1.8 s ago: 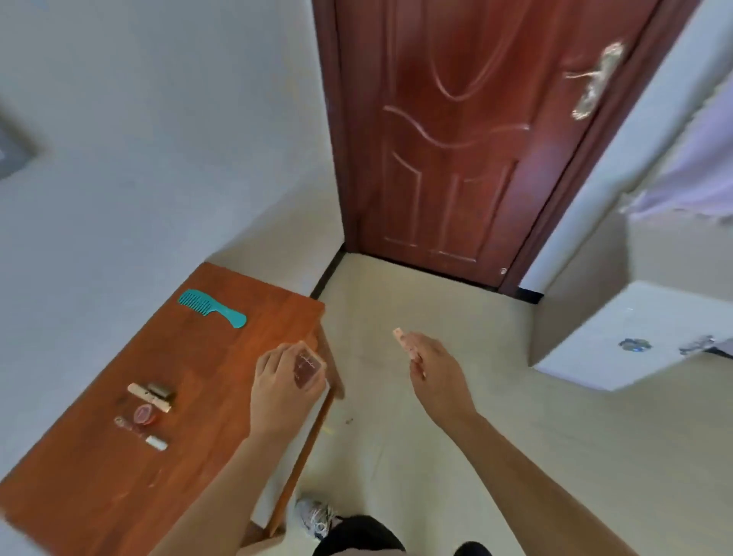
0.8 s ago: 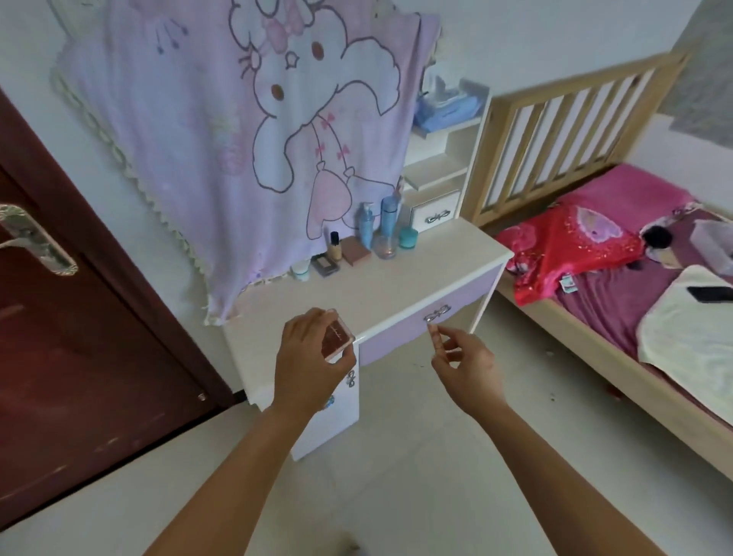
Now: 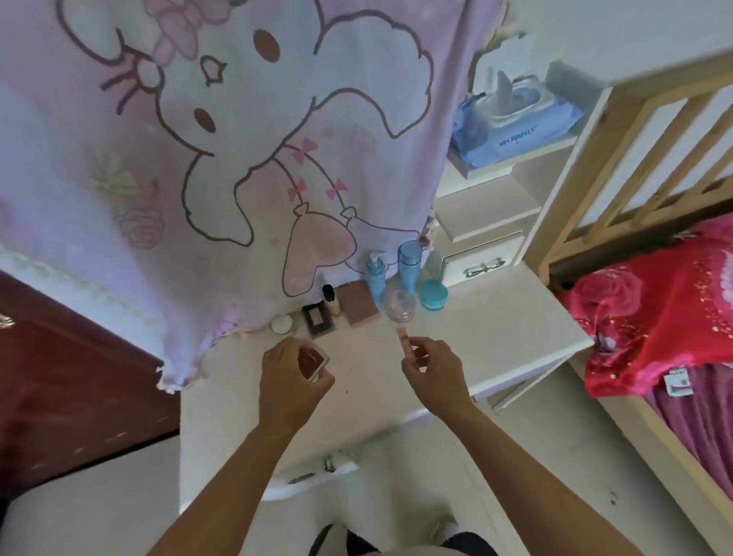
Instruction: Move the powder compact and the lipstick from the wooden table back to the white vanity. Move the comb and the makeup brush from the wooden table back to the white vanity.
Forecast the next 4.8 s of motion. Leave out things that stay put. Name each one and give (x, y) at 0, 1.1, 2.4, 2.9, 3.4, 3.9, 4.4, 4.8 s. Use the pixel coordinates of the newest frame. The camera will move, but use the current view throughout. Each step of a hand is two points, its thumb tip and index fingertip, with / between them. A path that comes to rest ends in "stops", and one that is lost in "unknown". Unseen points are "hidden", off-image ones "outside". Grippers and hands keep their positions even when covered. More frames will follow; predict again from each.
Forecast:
square pink powder compact: (312, 362) (262, 351) hidden hidden hidden hidden hidden hidden
slim pink lipstick: (405, 345) (301, 339) hidden hidden hidden hidden hidden hidden
left hand: (327, 376)/(314, 356) (263, 352)/(258, 344) unknown
right hand: (406, 360)/(406, 346) (295, 350)/(302, 338) outside unknown

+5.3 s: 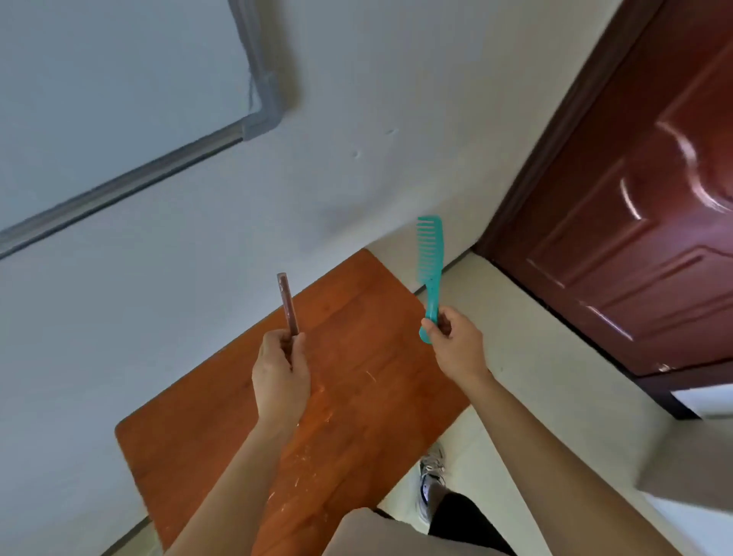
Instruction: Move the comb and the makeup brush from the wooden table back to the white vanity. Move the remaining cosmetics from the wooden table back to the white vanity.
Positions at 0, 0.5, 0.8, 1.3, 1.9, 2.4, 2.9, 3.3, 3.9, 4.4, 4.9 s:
teal comb: (432, 273) outside outside hidden outside outside outside outside outside hidden hidden
reddish makeup stick with white cap: (287, 307) outside outside outside outside outside outside outside outside hidden hidden
left hand: (300, 334)/(295, 336) outside outside outside outside outside outside outside outside outside outside
right hand: (423, 320)/(424, 317) outside outside unknown

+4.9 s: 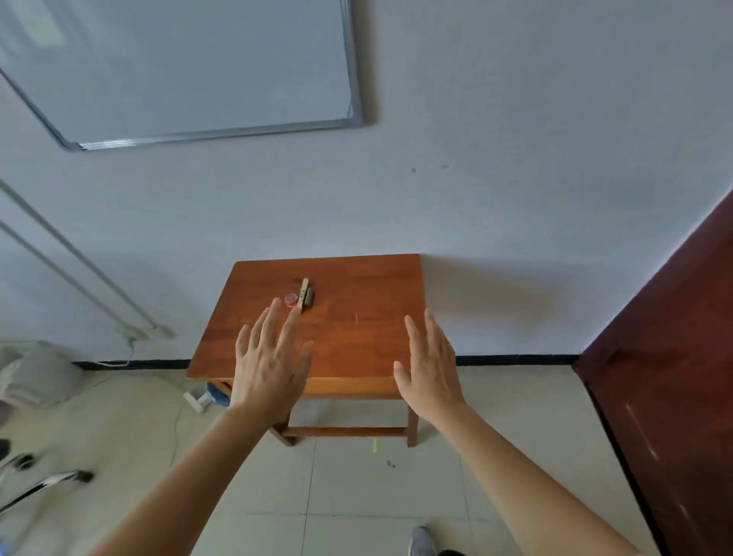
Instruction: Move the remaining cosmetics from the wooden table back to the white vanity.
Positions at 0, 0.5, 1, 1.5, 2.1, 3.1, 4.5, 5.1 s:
small round pink pot: (291, 300) (291, 300) (291, 300) (291, 300) hidden (398, 198) hidden hidden
slim gold cosmetic tube: (302, 293) (302, 293) (302, 293) (323, 298) (346, 300) (463, 305) hidden hidden
left hand: (310, 345)/(296, 312) (261, 293)/(252, 274) (251, 318)/(251, 300) (254, 311)/(252, 301) (290, 309)/(301, 298) (397, 213)/(416, 198) unknown
right hand: (397, 361)/(411, 318) (333, 288)/(338, 259) (281, 303)/(292, 271) (314, 318)/(318, 310) (332, 314)/(335, 312) (416, 292)/(438, 293) unknown

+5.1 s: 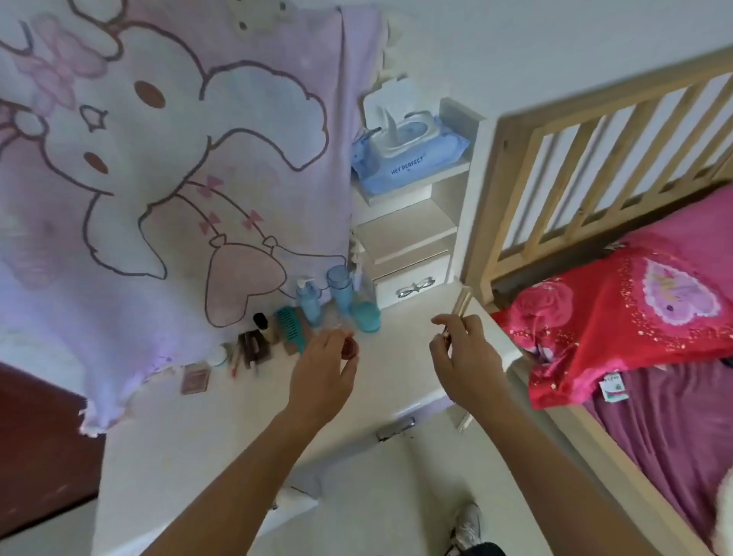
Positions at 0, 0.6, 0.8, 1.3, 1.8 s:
small round pink pot: (348, 347) (296, 369) (287, 368) (287, 367) (285, 356)
slim gold cosmetic tube: (457, 313) (373, 328) (361, 329) (349, 331) (350, 325)
left hand: (356, 357)/(352, 344) (305, 371)/(296, 363) (292, 368)/(284, 361) (291, 370)/(286, 367) (299, 387)/(288, 374)
right hand: (441, 339)/(435, 324) (377, 344)/(375, 345) (361, 343)/(365, 346) (347, 356)/(348, 344) (315, 355)/(316, 354)

